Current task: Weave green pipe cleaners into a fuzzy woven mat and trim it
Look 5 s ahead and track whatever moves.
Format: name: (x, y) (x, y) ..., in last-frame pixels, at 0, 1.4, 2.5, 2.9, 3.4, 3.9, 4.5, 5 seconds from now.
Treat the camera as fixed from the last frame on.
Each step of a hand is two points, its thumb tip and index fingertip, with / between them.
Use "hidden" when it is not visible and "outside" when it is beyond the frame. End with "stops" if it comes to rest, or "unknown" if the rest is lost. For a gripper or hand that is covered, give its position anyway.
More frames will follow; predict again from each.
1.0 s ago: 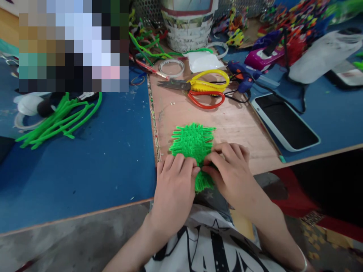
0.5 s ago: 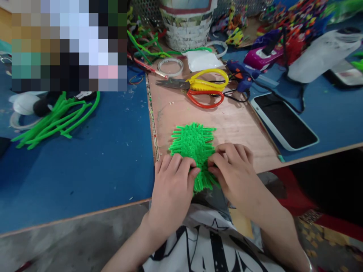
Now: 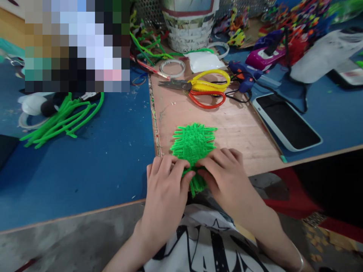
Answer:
left hand: (188, 170)/(189, 170) (188, 169)/(188, 174) (189, 170)/(190, 172) (187, 167)/(189, 173) (183, 170)/(186, 172) (176, 170)/(186, 177) (176, 166)/(184, 173) (183, 168)/(188, 171)

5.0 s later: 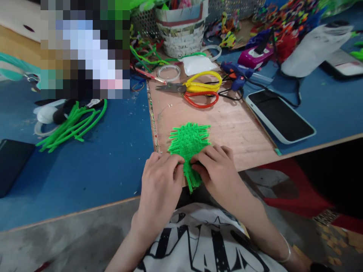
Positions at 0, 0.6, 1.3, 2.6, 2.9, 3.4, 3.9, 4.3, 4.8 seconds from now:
green woven pipe cleaner mat: (189, 156) (192, 156) (193, 155) (190, 149) (190, 148) (191, 148) (190, 148) stops
left hand: (179, 163)/(185, 167) (181, 170)/(181, 166) (185, 174)/(195, 168) (189, 174)/(193, 168) (189, 174)/(193, 167) (188, 176)/(193, 167) (186, 171)/(191, 165) (172, 156)/(178, 156) (176, 158)/(179, 160)
right hand: (196, 163)/(192, 165) (213, 160)/(207, 158) (216, 152)/(209, 157) (208, 160)/(207, 164) (206, 160)/(202, 157) (206, 159)/(207, 159) (206, 158)/(202, 154) (207, 158)/(203, 158) (204, 161)/(187, 157)

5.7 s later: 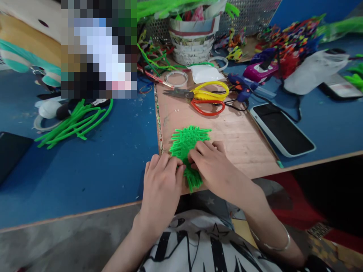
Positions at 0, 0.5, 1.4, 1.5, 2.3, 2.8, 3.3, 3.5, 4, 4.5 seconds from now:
left hand: (180, 164)/(181, 172) (182, 165)/(181, 172) (181, 166)/(181, 171) (182, 165)/(181, 170) (181, 165)/(181, 171) (182, 165)/(181, 171) (182, 165)/(181, 171) (182, 165)/(181, 170) (181, 165)/(182, 171) (195, 165)/(196, 166)
right hand: (201, 162)/(194, 166) (198, 161)/(195, 162) (199, 164)/(199, 163) (198, 164)/(199, 162) (199, 162)/(200, 162) (198, 164)/(203, 163) (198, 162)/(203, 161) (200, 162)/(203, 161) (200, 162)/(203, 164) (212, 161)/(209, 165)

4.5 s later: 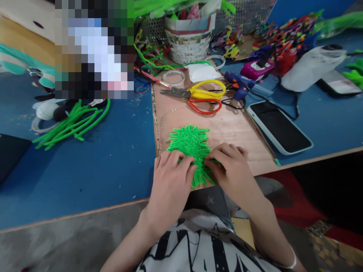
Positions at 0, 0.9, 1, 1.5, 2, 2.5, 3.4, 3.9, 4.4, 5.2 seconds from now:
right hand: (209, 159)/(206, 163) (210, 159)/(205, 159) (210, 159)/(201, 159) (208, 161)/(196, 161) (208, 163)/(197, 161) (204, 161)/(195, 160) (208, 163)/(198, 160) (209, 162)/(201, 159) stops

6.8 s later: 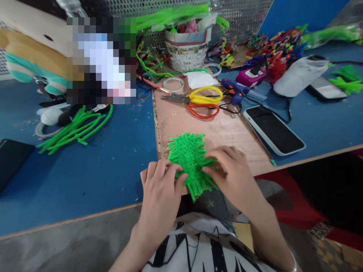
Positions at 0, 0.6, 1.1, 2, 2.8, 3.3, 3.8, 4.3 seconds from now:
left hand: (181, 172)/(181, 174) (183, 177)/(186, 173) (194, 189)/(199, 180) (207, 195)/(203, 183) (206, 195)/(202, 184) (204, 194)/(202, 186) (206, 194)/(202, 184) (195, 183)/(202, 186)
right hand: (205, 164)/(203, 160) (211, 164)/(208, 167) (212, 169)/(207, 167) (211, 171)/(209, 179) (208, 170)/(204, 171) (206, 169)/(206, 172) (211, 170)/(212, 173) (221, 181)/(225, 182)

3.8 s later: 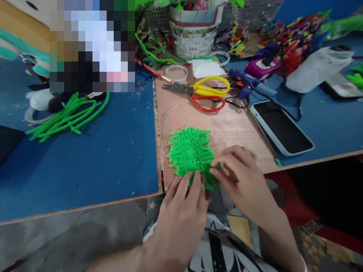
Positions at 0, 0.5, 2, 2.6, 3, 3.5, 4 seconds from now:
left hand: (206, 193)/(203, 181) (196, 182)/(203, 184) (204, 164)/(197, 163) (207, 164)/(199, 166) (203, 160)/(195, 161) (202, 159)/(193, 163) (181, 163)/(184, 166)
right hand: (214, 168)/(215, 171) (227, 183)/(232, 184) (191, 164)/(204, 168) (192, 166)/(202, 167) (189, 165)/(199, 161) (191, 163)/(199, 164) (215, 158)/(221, 159)

